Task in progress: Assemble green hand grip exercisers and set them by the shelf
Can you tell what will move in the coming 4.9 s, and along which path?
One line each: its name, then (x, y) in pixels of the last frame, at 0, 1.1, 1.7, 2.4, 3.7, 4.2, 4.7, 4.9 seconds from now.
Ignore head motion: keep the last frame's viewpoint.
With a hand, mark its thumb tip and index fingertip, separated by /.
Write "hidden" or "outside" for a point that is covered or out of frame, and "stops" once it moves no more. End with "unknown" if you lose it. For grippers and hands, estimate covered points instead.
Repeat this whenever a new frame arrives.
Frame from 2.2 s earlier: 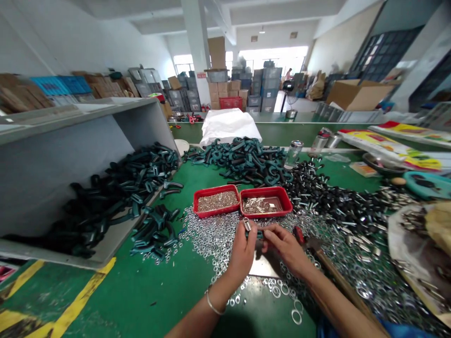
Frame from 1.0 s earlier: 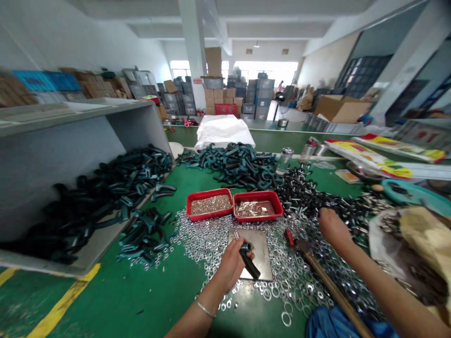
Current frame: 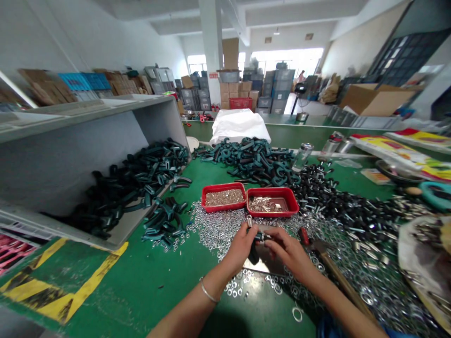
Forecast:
green and black grip handle with short stub: (254, 250) (253, 241) (253, 251) (253, 261) (257, 244) (257, 244) (260, 247) (261, 249)
wooden-handled hammer: (342, 276) (342, 276) (342, 276) (342, 276) (342, 276) (342, 276) (339, 264) (339, 261)
small steel coil spring: (249, 222) (249, 228) (250, 232) (247, 240) (268, 241) stops
adjusting screw with black knob: (264, 237) (260, 241) (257, 246) (257, 255) (260, 256) stops
left hand: (257, 225)/(257, 231) (257, 231)/(253, 237) (257, 236)/(258, 236) (253, 244)/(255, 246) (262, 204)/(262, 204) (266, 222)/(262, 224) (260, 236)/(255, 237) (265, 240)/(260, 237)
right hand: (270, 241)/(265, 234) (258, 243)/(261, 253) (258, 249)/(260, 261) (257, 256)/(256, 278) unknown

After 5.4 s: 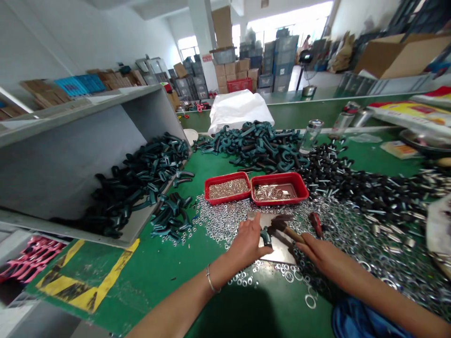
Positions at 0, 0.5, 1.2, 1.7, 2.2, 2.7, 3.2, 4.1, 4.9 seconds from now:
green and black grip handle with short stub: (266, 237) (266, 233) (270, 240) (273, 245) (275, 257) (276, 252) (282, 287) (268, 247) (268, 246)
green and black hooked grip handle: hidden hidden hidden (241, 182) (252, 242) (255, 224) (272, 251) (259, 232) (271, 225)
wooden-handled hammer: (303, 243) (324, 239) stops
small steel coil spring: (274, 223) (273, 218) hidden hidden (270, 220) hidden hidden (278, 233) (278, 233)
right hand: (297, 242)/(298, 245) (271, 222)/(264, 224) unknown

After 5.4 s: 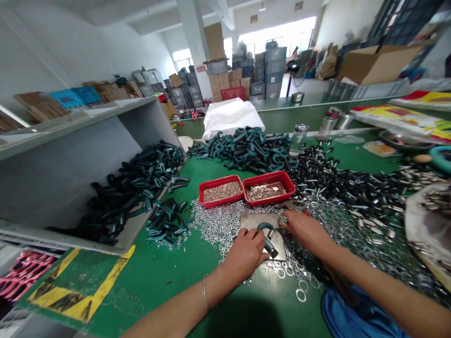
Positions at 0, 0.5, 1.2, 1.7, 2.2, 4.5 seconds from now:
green and black grip handle with short stub: (268, 246) (269, 246) (254, 243) stops
green and black hooked grip handle: (263, 226) (264, 226) (271, 244) stops
wooden-handled hammer: (321, 255) (325, 240) (368, 236) (363, 238) stops
red-handled screwdriver: (307, 214) (307, 214) (307, 214) (304, 206) (274, 210) hidden
small steel coil spring: (271, 234) (272, 233) (257, 223) (256, 222) hidden hidden
adjusting screw with black knob: (274, 253) (275, 253) hidden hidden hidden (243, 233)
left hand: (271, 253)/(266, 243) (262, 248)/(267, 236) (253, 238)/(252, 219) (259, 243)/(256, 226) (259, 243)/(254, 226) (214, 188)/(214, 188)
right hand: (284, 223)/(286, 221) (304, 226)/(303, 223) (332, 210)/(334, 213) (303, 213)/(307, 211) (267, 213)/(269, 214) (234, 183)/(232, 184)

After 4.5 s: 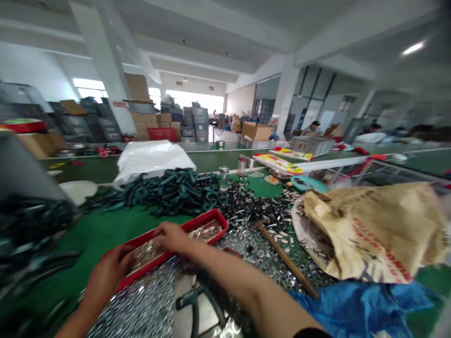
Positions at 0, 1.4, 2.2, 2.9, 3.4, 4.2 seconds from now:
green and black grip handle with short stub: (193, 308) (196, 322) (195, 312) stops
wooden-handled hammer: (285, 257) (285, 257) (270, 234) (225, 280) (227, 274) (230, 264)
left hand: (131, 252)/(131, 251) (196, 288)/(196, 291) (140, 255)/(141, 256) (157, 261)/(157, 259) (190, 267)/(194, 267) (198, 286)/(187, 279)
right hand: (161, 237)/(159, 239) (203, 289)/(197, 291) (268, 244)/(271, 242) (234, 290)/(220, 268) unknown

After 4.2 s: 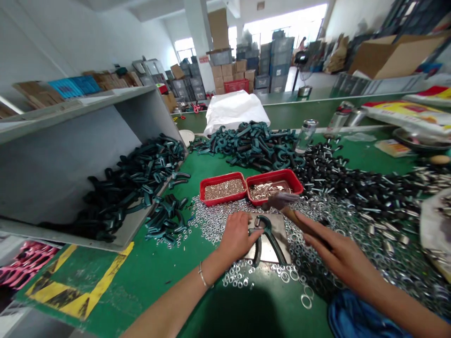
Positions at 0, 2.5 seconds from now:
green and black grip handle with short stub: (258, 246) (164, 292)
green and black hooked grip handle: (275, 244) (182, 291)
wooden-handled hammer: (309, 228) (326, 268)
small steel coil spring: (257, 223) (177, 263)
left hand: (263, 230)/(255, 221) outside
right hand: (308, 239)/(299, 215) (213, 257)/(208, 256)

